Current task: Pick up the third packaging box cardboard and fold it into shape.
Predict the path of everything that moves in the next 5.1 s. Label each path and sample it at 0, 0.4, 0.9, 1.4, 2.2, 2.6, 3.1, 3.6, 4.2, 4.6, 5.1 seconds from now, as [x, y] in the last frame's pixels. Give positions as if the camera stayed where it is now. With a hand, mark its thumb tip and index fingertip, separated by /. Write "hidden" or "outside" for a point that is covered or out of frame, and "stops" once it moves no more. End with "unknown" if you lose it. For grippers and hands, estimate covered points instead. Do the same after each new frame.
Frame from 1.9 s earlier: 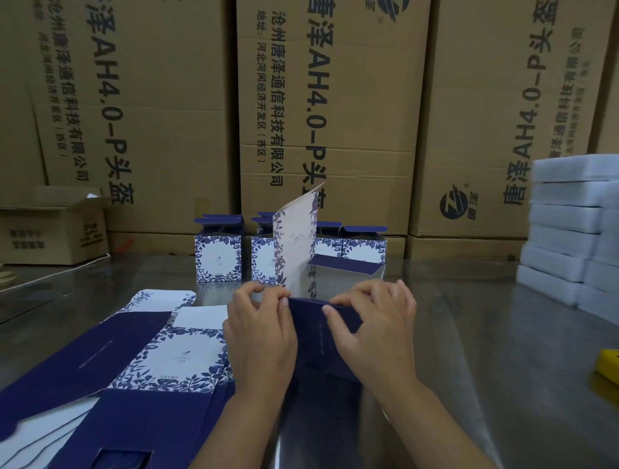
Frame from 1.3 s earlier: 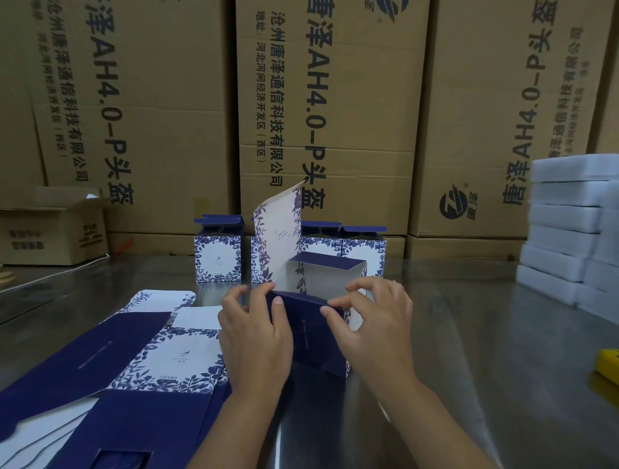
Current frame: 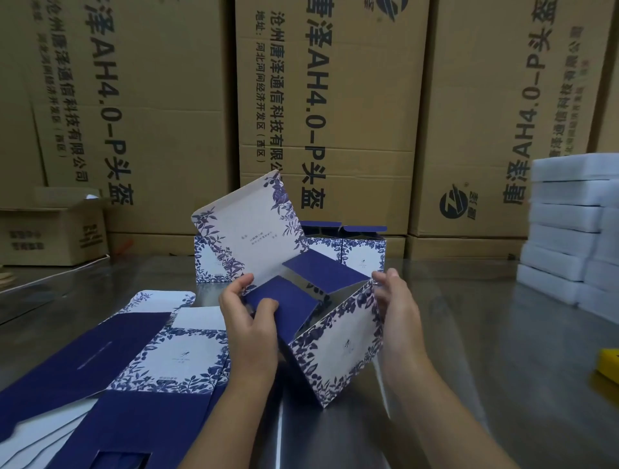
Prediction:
navy and white floral packaging box: [311, 324] [312, 345] [328, 350] [330, 353] [330, 355] [332, 355] [331, 346] [331, 336] [327, 337] stops
left hand: [271, 296]/[258, 272] [260, 294]/[262, 275] [279, 288]/[281, 270] [283, 289]/[284, 265] [282, 290]/[289, 276] [281, 294]/[287, 276] [280, 288]/[291, 281] [289, 289]/[299, 278] [315, 304]/[321, 288] [318, 308]/[318, 298] [321, 304]/[322, 297]
right hand: [384, 270]/[363, 272] [344, 283]/[336, 295] [357, 294]/[351, 281] [362, 290]/[360, 267] [362, 284]/[341, 293] [365, 293]/[353, 280] [367, 286]/[361, 288] [366, 283]/[355, 275] [332, 306]/[339, 294] [325, 311]/[330, 294] [323, 309]/[321, 296]

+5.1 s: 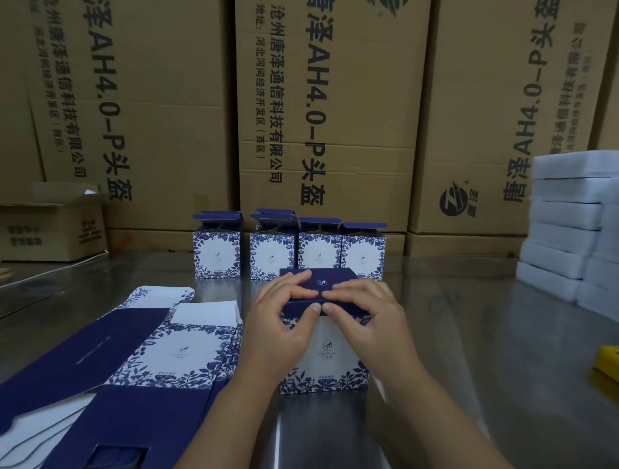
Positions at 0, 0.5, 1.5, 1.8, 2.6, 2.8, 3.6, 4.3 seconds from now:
left hand: [320, 300]/[321, 292] [318, 301]/[324, 296] [302, 298]/[308, 291] [299, 298]/[305, 293] [286, 293]/[294, 290] [286, 292]/[293, 291] [287, 292]/[295, 286] [314, 300]/[309, 292]
right hand: [323, 305]/[321, 291] [324, 301]/[321, 298] [333, 301]/[335, 290] [335, 299]/[338, 291] [342, 297]/[343, 289] [341, 296]/[340, 289] [348, 294]/[351, 288] [325, 304]/[329, 287]

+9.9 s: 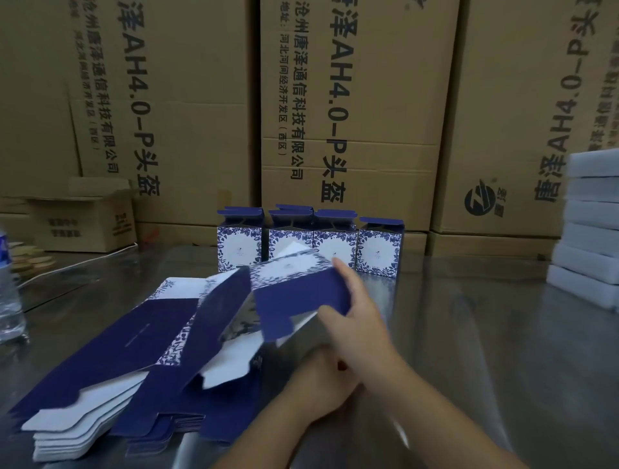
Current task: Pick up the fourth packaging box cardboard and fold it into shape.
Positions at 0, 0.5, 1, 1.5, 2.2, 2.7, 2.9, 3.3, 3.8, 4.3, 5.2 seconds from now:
navy and white floral box cardboard: [247, 305] [295, 299] [315, 295] [312, 278] [328, 285] [321, 293] [323, 294] [333, 303] [344, 313] [343, 320] [345, 311]
left hand: [345, 368]/[345, 354] [347, 362]/[361, 345] [262, 274]/[299, 290] [280, 276]/[314, 286] [303, 305]/[306, 298] [297, 309]/[293, 296] [299, 310]/[297, 300] [304, 316]/[305, 312] [311, 325]/[309, 311] [307, 330]/[305, 315] [314, 319]/[317, 317]
right hand: [321, 307]/[328, 254] [386, 339]/[378, 320] [390, 335]/[383, 310] [377, 337]/[371, 321] [389, 323]/[359, 314] [398, 295]/[388, 295] [414, 297]/[405, 300] [436, 294]/[408, 297] [397, 317]/[383, 314] [391, 329]/[385, 318] [375, 317]/[368, 321]

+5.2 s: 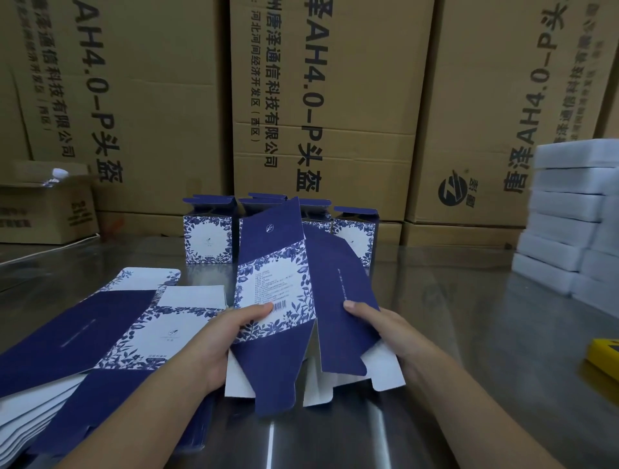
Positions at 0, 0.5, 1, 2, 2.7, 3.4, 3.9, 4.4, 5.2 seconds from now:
navy and white floral box cardboard: [310, 302] [312, 311] [311, 310] [307, 295] [299, 289] [287, 286] [314, 301] [320, 308] [307, 298]
left hand: [277, 311]/[282, 309] [274, 320]/[272, 307] [275, 317]/[273, 306] [210, 263]/[265, 277] [259, 325]/[278, 285] [262, 300]/[275, 291] [254, 329]/[273, 296] [259, 327]/[277, 302] [286, 312]/[299, 296]
right hand: [341, 307]/[335, 312] [346, 320]/[347, 313] [346, 315]/[346, 310] [345, 305]/[342, 304] [335, 290]/[325, 296] [320, 289]/[305, 307] [367, 290]/[353, 286] [368, 290]/[361, 299] [325, 278]/[304, 275]

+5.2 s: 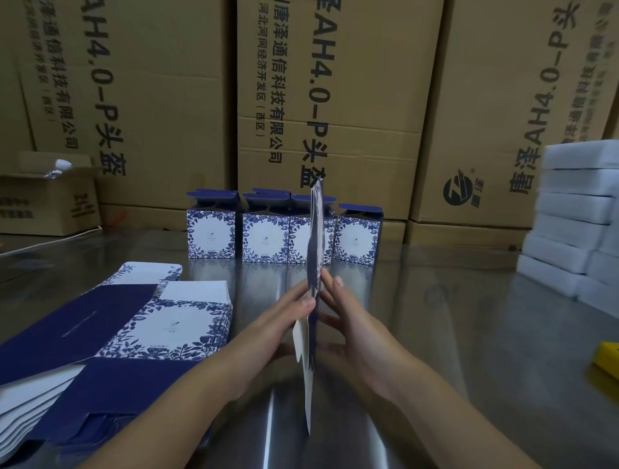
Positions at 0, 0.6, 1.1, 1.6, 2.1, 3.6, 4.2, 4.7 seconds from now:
navy and white floral box cardboard: [313, 295] [323, 297] [314, 298] [312, 294] [332, 277] [308, 287] [294, 279] [294, 278]
left hand: [291, 308]/[304, 292] [276, 281]/[301, 287] [249, 300]/[255, 271] [260, 279]/[278, 253] [294, 303]/[276, 266] [272, 285]/[284, 285] [321, 338]/[317, 299] [306, 332]/[313, 298]
right hand: [333, 274]/[310, 271] [391, 274]/[363, 283] [365, 272]/[363, 271] [331, 310]/[328, 267] [366, 265]/[352, 272] [343, 335]/[352, 255] [322, 336]/[318, 287] [319, 312]/[323, 267]

